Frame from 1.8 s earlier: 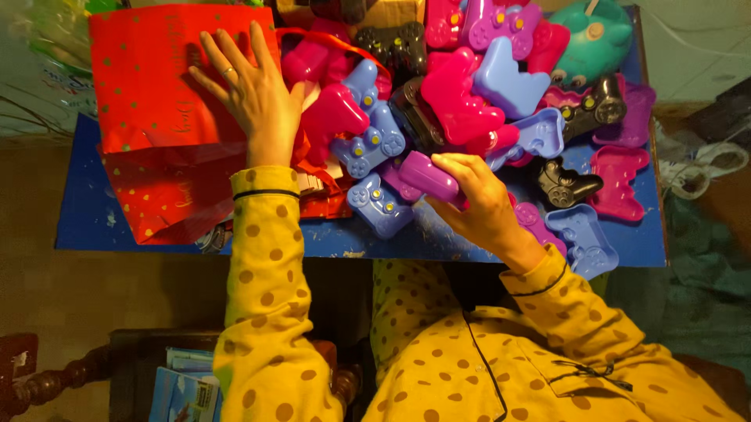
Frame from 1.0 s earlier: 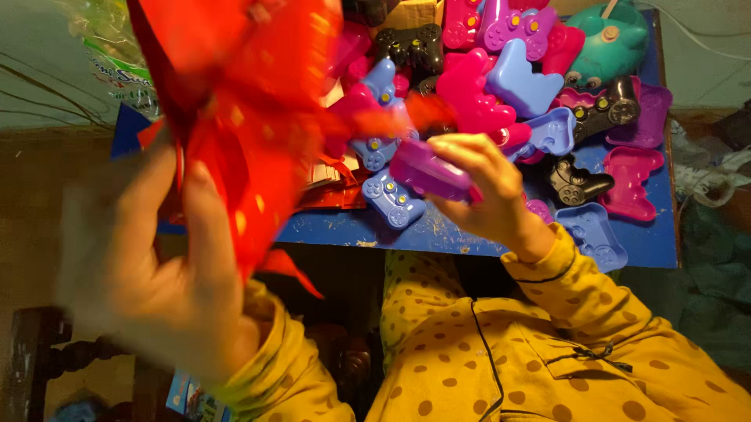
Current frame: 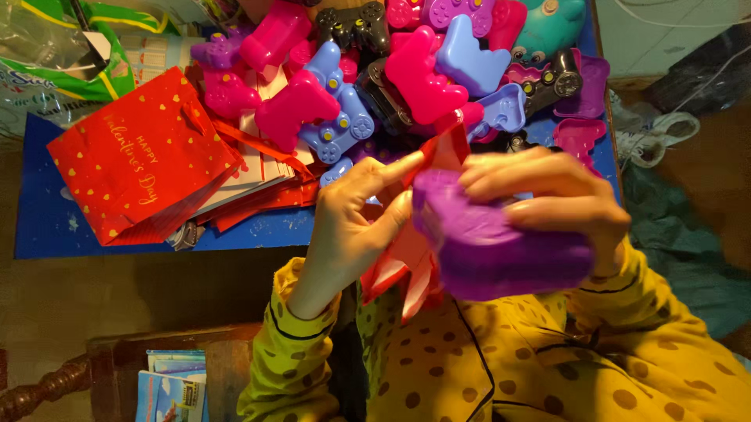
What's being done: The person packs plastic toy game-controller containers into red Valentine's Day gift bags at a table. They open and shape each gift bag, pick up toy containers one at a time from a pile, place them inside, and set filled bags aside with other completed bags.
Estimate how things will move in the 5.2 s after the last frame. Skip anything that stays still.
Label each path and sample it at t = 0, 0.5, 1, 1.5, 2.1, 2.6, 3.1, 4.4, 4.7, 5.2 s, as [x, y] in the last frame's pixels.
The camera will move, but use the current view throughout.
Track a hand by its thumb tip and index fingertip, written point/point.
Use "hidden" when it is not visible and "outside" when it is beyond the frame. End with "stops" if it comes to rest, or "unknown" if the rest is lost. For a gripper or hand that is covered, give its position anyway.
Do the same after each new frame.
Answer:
red Valentine's gift bag: [417, 229] [445, 232] [442, 228] [414, 229] [421, 232] [431, 234] [430, 230] [416, 219] [381, 206] [386, 211]
purple toy controller container: [499, 244] [436, 221] hidden hidden hidden hidden hidden hidden hidden hidden
left hand: [410, 200]/[421, 156] [414, 195]/[428, 157] [402, 167]/[409, 133] [398, 169]/[403, 133] [394, 171]/[401, 136] [393, 173]/[400, 141] [378, 182]/[379, 176] [363, 245]/[352, 207] [342, 232]/[332, 225] [327, 231]/[312, 216]
right hand: [515, 283]/[527, 211] [467, 232]/[446, 204] [446, 225]/[436, 213] [452, 240]/[432, 217] [407, 292]/[382, 268] [417, 245]/[398, 224] [431, 240]/[408, 219] [471, 217]/[458, 204] [450, 229]/[454, 137] [447, 274]/[462, 175]

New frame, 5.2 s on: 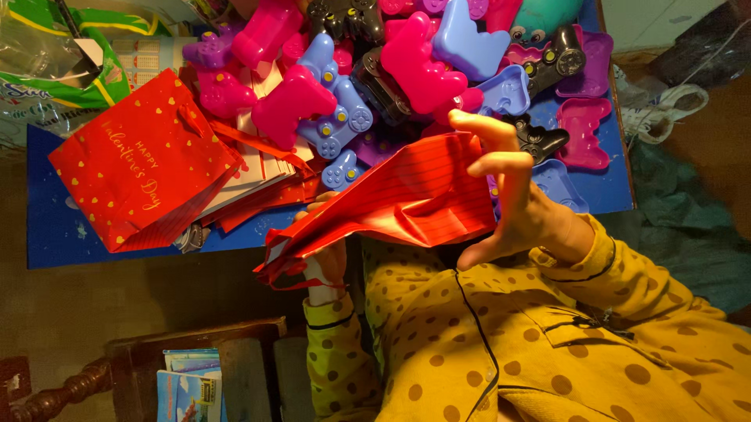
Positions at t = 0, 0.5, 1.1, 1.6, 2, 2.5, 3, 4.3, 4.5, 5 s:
red Valentine's gift bag: [393, 205] [387, 192] [384, 155] [387, 158] [364, 175] [407, 180] [408, 196] [475, 107] [473, 114] [462, 133]
left hand: [332, 229]/[316, 215] [341, 222]/[318, 203] [324, 214]/[292, 200] [361, 208]/[348, 205] [341, 222]/[324, 216] [380, 222]/[369, 216] [371, 198]/[370, 188] [418, 197]/[404, 174] [420, 204]/[406, 185] [404, 190]/[383, 186]
right hand: [463, 267]/[472, 162] [455, 175]/[448, 149] [467, 137]/[463, 133] [470, 139]/[466, 135] [519, 103]/[505, 105] [417, 207]/[404, 191] [437, 201]/[442, 175] [516, 104]/[599, 22] [527, 89]/[592, 0] [542, 81]/[540, 64]

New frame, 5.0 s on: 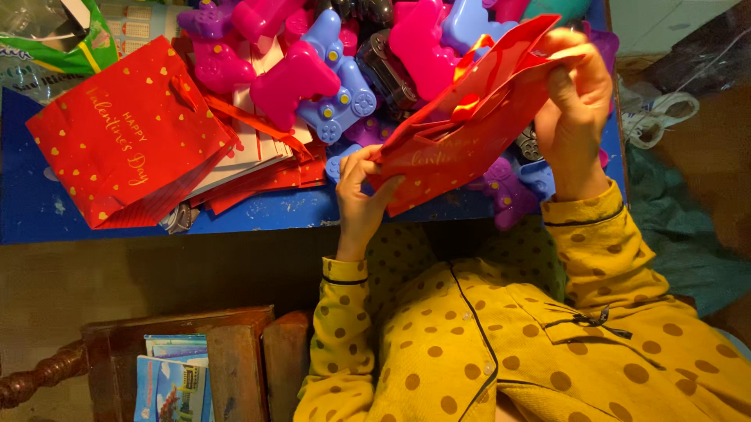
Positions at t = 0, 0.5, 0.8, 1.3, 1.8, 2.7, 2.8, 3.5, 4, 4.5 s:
red Valentine's gift bag: [467, 123] [449, 168] [450, 160] [412, 135] [330, 120] outside outside [173, 23] stops
red Valentine's gift bag: [129, 132] [129, 132] [129, 132] [129, 132] [129, 132] [129, 132] [129, 132] [152, 151] [265, 175] [473, 164]
left hand: [403, 179]/[382, 174] [393, 171]/[389, 151] [394, 171]/[393, 150] [369, 165]/[366, 181] [277, 169]/[264, 151] outside outside [229, 144]/[199, 105] [208, 285]/[209, 237] [378, 221]/[406, 186]
right hand: [555, 70]/[554, 53] [475, 144]/[473, 122] [480, 137]/[480, 81] [470, 143]/[464, 128] [423, 149]/[434, 74] [379, 196]/[366, 154] [382, 197]/[367, 161] [365, 227]/[350, 208] [398, 203]/[438, 128] [493, 249]/[492, 213]

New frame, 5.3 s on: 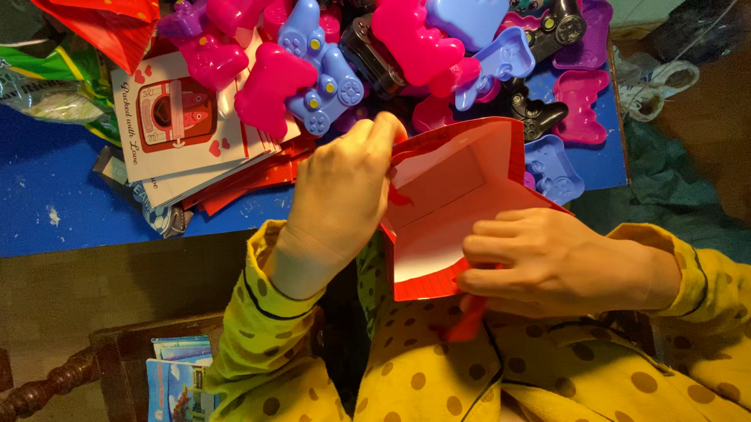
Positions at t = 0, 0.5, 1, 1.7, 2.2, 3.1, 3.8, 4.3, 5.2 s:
red Valentine's gift bag: [452, 209] [481, 205] [489, 224] [555, 226] [494, 209] [512, 183] [540, 237] [539, 243] [562, 239]
pink toy controller container: [413, 38] [413, 38] [413, 38] [413, 38] [418, 34] [470, 286] [484, 245] [490, 228] [504, 221]
left hand: [382, 164]/[393, 138] [400, 188]/[416, 166] [402, 205]/[423, 179] [474, 251]/[489, 205] [412, 243]/[443, 186] [435, 227]/[459, 187] [459, 222]/[492, 186] [448, 229]/[482, 196] [460, 224]/[490, 197]
right hand: [477, 303]/[475, 282] [508, 235]/[509, 215] [517, 295]/[490, 228] [616, 73]/[596, 84] [443, 66]/[450, 22] [526, 260]/[495, 200] [516, 220]/[504, 208] [527, 252]/[510, 235] [501, 252]/[473, 221]

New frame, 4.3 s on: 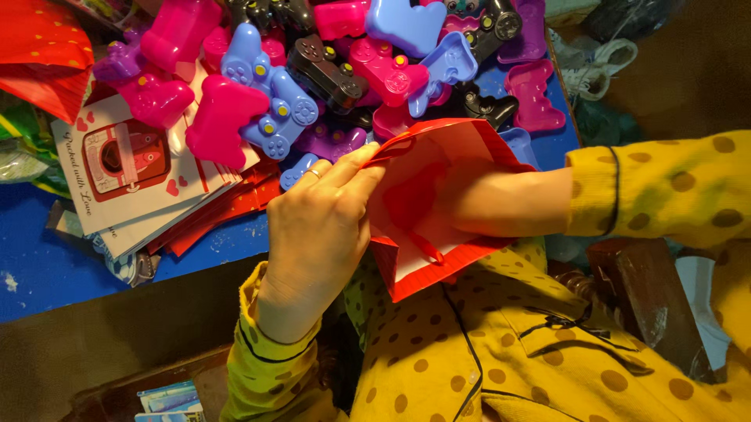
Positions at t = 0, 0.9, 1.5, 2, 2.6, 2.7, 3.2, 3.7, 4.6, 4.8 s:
red Valentine's gift bag: [444, 205] [453, 196] [423, 181] [408, 196] [418, 205] [418, 206] [418, 225] [384, 177] [407, 180] [399, 185]
pink toy controller container: [413, 202] [410, 190] [406, 179] hidden hidden hidden hidden hidden hidden hidden
left hand: [356, 201]/[377, 169] [365, 196]/[384, 169] [367, 199]/[350, 172] [377, 325]/[296, 195] [364, 230]/[376, 205] [369, 234]/[379, 211] [357, 237]/[361, 221] [373, 242]/[373, 189] [328, 192]/[309, 198] [321, 188]/[304, 189]
right hand: [449, 218]/[434, 206] [419, 219]/[392, 196] [565, 195]/[536, 98] [455, 188]/[442, 167] [463, 196]/[450, 174] [462, 192]/[457, 176] [453, 184]/[456, 169] [425, 167]/[427, 157] [455, 167]/[440, 142] [452, 169]/[440, 164]

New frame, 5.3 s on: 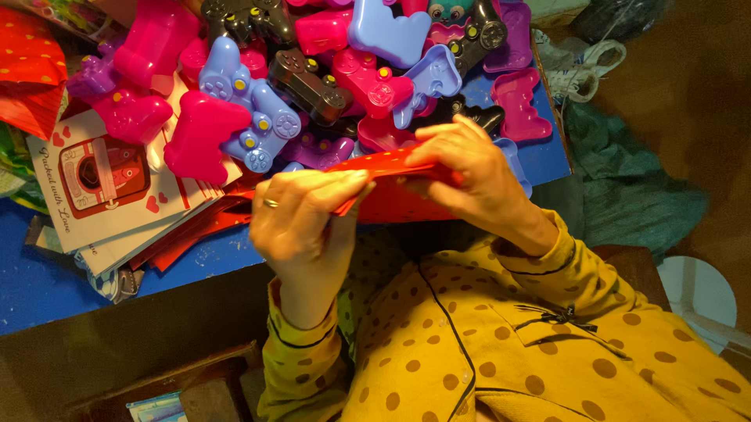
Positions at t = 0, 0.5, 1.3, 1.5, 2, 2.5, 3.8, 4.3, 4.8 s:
red Valentine's gift bag: [393, 185] [420, 115] [462, 128] [470, 132] [516, 146] [528, 205] hidden hidden [18, 96]
left hand: [365, 183]/[358, 176] [342, 190]/[297, 154] [405, 187]/[398, 166] [412, 190]/[405, 174] [451, 222]/[401, 140] [430, 216]/[436, 184] unknown
right hand: [415, 189]/[411, 162] [490, 131]/[478, 115] [506, 147]/[498, 138] [511, 146]/[504, 134] [557, 141]/[538, 118] [581, 176]/[564, 139] [488, 142]/[476, 141] [414, 179]/[403, 178] [283, 200]/[274, 201]

